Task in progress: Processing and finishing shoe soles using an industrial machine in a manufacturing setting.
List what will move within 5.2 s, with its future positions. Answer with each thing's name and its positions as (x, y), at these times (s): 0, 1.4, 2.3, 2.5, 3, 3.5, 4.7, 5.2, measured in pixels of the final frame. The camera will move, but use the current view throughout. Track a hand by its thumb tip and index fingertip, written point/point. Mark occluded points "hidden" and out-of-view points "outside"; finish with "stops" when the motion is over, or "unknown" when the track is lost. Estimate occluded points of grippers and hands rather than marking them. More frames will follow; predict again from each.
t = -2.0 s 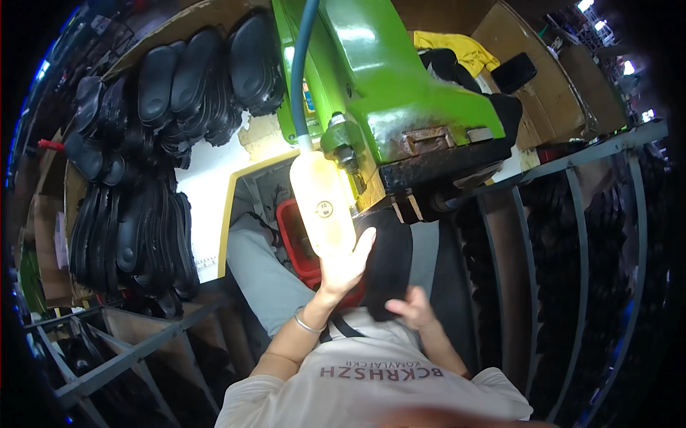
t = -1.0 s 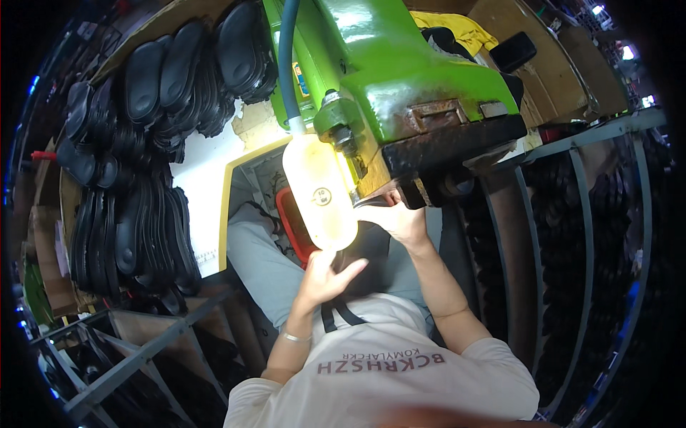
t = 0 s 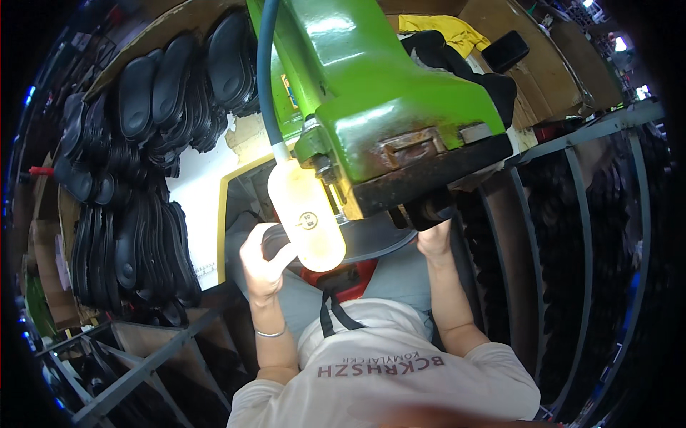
black shoe sole: (227, 58) (227, 58) (369, 260) (386, 251) (401, 233) (347, 243) (390, 230) (338, 248)
left hand: (297, 249)/(284, 228) (273, 129)/(256, 117) (361, 250)/(349, 225) (385, 219)/(378, 215) (356, 228)/(348, 217) (301, 271)/(299, 256) (335, 231)/(327, 221) (296, 275)/(284, 268)
right hand: (412, 200)/(413, 188) (455, 210)/(459, 207) (390, 269)/(390, 244) (376, 287)/(376, 257) (449, 231)/(455, 208) (388, 222)/(394, 194) (437, 185)/(443, 177) (351, 232)/(368, 187)

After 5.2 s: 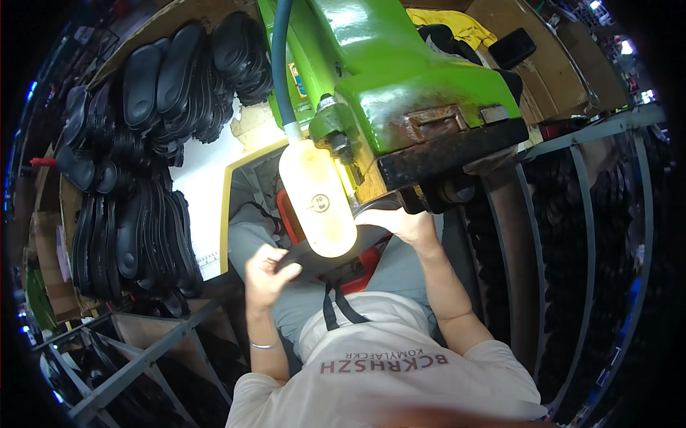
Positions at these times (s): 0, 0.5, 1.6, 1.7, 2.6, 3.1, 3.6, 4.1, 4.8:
black shoe sole: (345, 238) (397, 248) hidden hidden hidden hidden hidden hidden hidden
black shoe sole: (180, 67) (180, 67) (180, 67) (178, 61) (356, 251) (393, 234) (409, 224) (338, 230) (396, 247)
left hand: (301, 266)/(289, 258) (383, 274)/(378, 263) (196, 85)/(165, 85) (193, 87)/(171, 90) (309, 299)/(279, 275) (396, 212)/(391, 207) (366, 214)/(360, 212) (286, 232)/(282, 221) (370, 214)/(364, 207)
right hand: (358, 223)/(375, 177) (397, 211)/(412, 185) (442, 160)/(459, 146) (432, 163)/(449, 148) (382, 228)/(373, 215) (394, 273)/(396, 242) (457, 224)/(461, 202) (402, 204)/(409, 175) (396, 291)/(393, 262)

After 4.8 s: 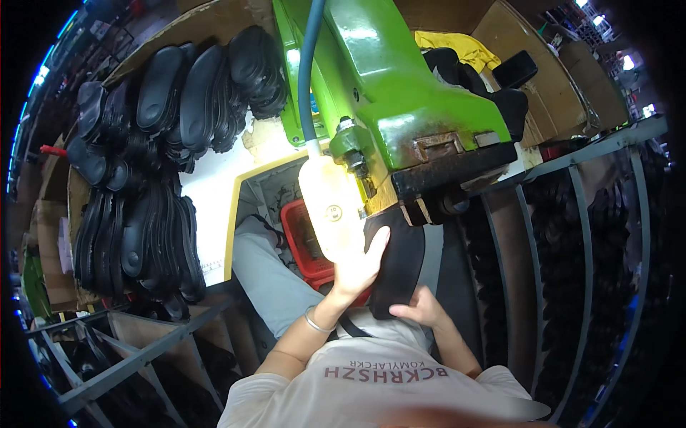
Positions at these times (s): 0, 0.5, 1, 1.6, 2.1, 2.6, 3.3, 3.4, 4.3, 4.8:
black shoe sole: (397, 262) (387, 241) (352, 258) (401, 254) (365, 237) (353, 257) (476, 85) stops
black shoe sole: (200, 96) (200, 96) (200, 96) (200, 96) (200, 96) (200, 96) (200, 96) (200, 96) (286, 250) (390, 251)
left hand: (373, 230)/(367, 223) (340, 245)/(332, 231) (340, 281)/(334, 266) (369, 240)/(364, 232) (308, 245)/(300, 227) (322, 293)/(307, 286) (454, 138)/(452, 137) (416, 173)/(417, 171) (243, 278)/(204, 249) (393, 233)/(385, 226)
right hand: (396, 305)/(393, 278) (444, 218)/(442, 206) (363, 231)/(378, 182) (431, 273)/(433, 262) (415, 203)/(418, 195) (361, 229)/(373, 217) (476, 210)/(474, 216) (462, 208)/(461, 214) (372, 242)/(352, 242) (388, 293)/(392, 270)

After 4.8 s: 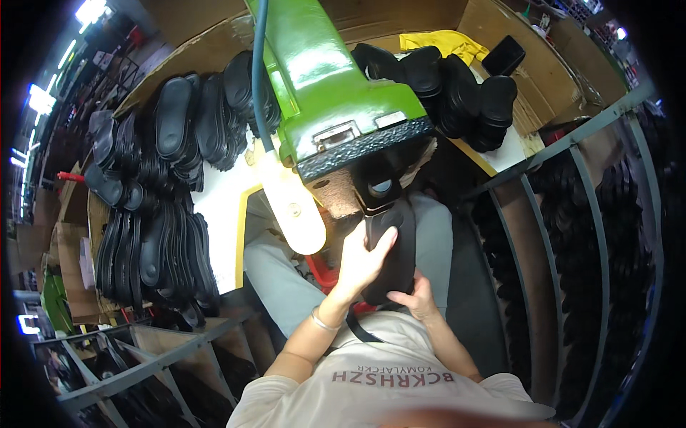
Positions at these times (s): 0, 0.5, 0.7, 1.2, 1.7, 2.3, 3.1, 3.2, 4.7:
black shoe sole: (388, 251) (414, 240) (412, 226) (348, 248) (375, 258) (397, 230) (376, 252) (380, 251) (385, 255)
left hand: (390, 233)/(382, 228) (380, 235)/(374, 222) (367, 235)/(360, 225) (310, 280)/(307, 267) (362, 238)/(355, 228) (351, 238)/(343, 225) (370, 242)/(364, 231) (373, 237)/(367, 228) (387, 228)/(381, 228)
right hand: (393, 294)/(396, 271) (463, 257)/(469, 234) (468, 211)/(470, 189) (384, 221)/(386, 199) (389, 289)/(390, 274) (441, 185)/(447, 178) (374, 260)/(379, 239) (373, 275)/(378, 251) (379, 297)/(369, 287)

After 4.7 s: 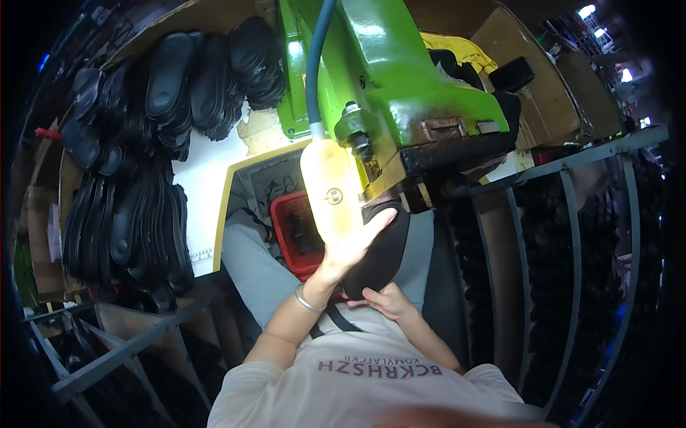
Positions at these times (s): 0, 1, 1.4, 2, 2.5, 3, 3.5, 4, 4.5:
black shoe sole: (378, 248) (372, 256) (405, 240) (339, 245) (350, 231) (434, 127) (435, 61) stops
black shoe sole: (168, 75) (168, 75) (168, 75) (168, 75) (168, 75) (168, 75) (168, 75) (168, 75) (153, 86)
left hand: (384, 221)/(378, 220) (380, 217)/(372, 222) (352, 233)/(349, 219) (284, 269)/(277, 261) (300, 258)/(293, 243) (412, 185)/(411, 174) (428, 147)/(434, 152) (228, 166)/(220, 159) (156, 118)/(131, 121)
right hand: (364, 289)/(354, 278) (358, 295)/(349, 291) (455, 239)/(454, 232) (376, 217)/(384, 200) (400, 216)/(412, 206) (462, 216)/(459, 212) (445, 221)/(445, 219) (349, 219)/(341, 228) (355, 261)/(358, 245)

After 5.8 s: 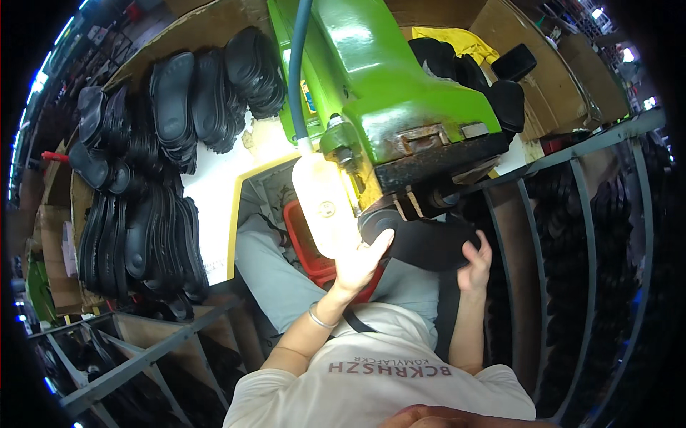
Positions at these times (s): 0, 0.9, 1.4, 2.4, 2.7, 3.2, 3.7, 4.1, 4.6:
black shoe sole: (420, 240) (335, 248) (358, 235) (407, 243) (395, 233) (348, 248) (371, 249) (453, 208) (422, 82)
left hand: (389, 231)/(382, 224) (298, 271)/(290, 258) (309, 233)/(302, 219) (363, 228)/(358, 224) (355, 241)/(346, 221) (315, 269)/(307, 265) (372, 236)/(366, 220) (380, 242)/(370, 225) (422, 122)/(399, 95)
right hand: (465, 245)/(470, 228) (377, 220)/(382, 199) (422, 204)/(432, 188) (445, 272)/(450, 255) (452, 211)/(454, 201) (365, 227)/(378, 180) (381, 219)/(405, 202) (499, 199)/(506, 185) (474, 166)/(487, 146)

